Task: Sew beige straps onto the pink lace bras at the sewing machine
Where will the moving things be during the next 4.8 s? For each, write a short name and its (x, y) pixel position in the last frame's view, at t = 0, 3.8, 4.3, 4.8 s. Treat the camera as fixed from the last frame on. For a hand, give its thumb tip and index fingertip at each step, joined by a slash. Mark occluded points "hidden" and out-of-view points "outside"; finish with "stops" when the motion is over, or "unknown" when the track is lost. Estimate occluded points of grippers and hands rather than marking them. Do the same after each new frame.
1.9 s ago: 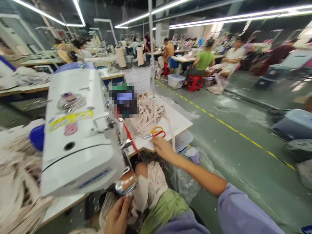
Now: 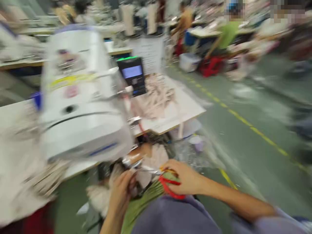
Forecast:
red and yellow handled scissors: (166, 178) hidden (162, 117) (162, 117)

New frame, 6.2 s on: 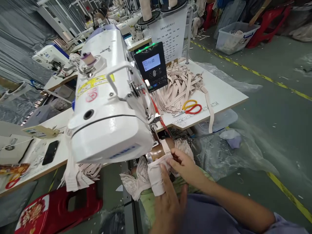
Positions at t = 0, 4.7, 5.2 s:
pink lace bra: (156, 173) (186, 156) (161, 171)
right hand: (166, 159)/(165, 158) (192, 140)/(186, 147) (173, 149)/(173, 148)

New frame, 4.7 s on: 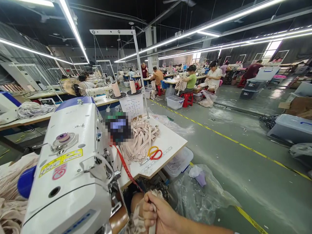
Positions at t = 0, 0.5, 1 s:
pink lace bra: (146, 213) outside outside
right hand: (149, 191)/(147, 202) (133, 208)/(136, 208) (121, 195)/(126, 195)

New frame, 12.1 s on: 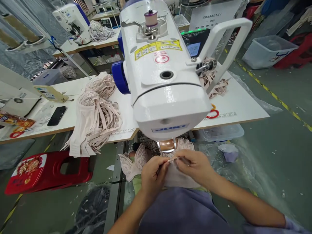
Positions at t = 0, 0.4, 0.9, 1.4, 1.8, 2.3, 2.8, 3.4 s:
pink lace bra: (168, 172) (172, 172) (169, 171) (170, 164) (171, 162) (169, 161) (174, 160) (176, 163)
left hand: (166, 163)/(171, 163) (170, 164)/(174, 163) (172, 161)/(175, 160) (163, 151)/(165, 149) (158, 153)/(165, 146) (153, 151)/(166, 146) (163, 152)/(169, 144) (163, 150)/(168, 144)
right hand: (177, 158)/(173, 162) (177, 158)/(174, 160) (179, 162)/(176, 166) (173, 146)/(177, 153) (171, 144)/(175, 148) (174, 148)/(169, 142) (177, 140)/(168, 134) (172, 136)/(165, 133)

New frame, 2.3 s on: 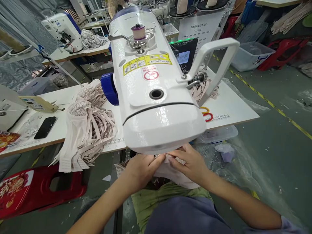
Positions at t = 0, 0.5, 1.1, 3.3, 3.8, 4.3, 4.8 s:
red and yellow handled scissors: (207, 115) (207, 115) (207, 115) (207, 115) (207, 115) (207, 115) (213, 132)
pink lace bra: (167, 172) (172, 171) (174, 173) hidden (163, 179) (170, 175) (169, 178)
left hand: (149, 162)/(163, 156) (160, 162)/(166, 153) (160, 160)/(165, 153) unknown
right hand: (171, 157)/(166, 151) (174, 148)/(165, 143) (168, 144)/(161, 141) unknown

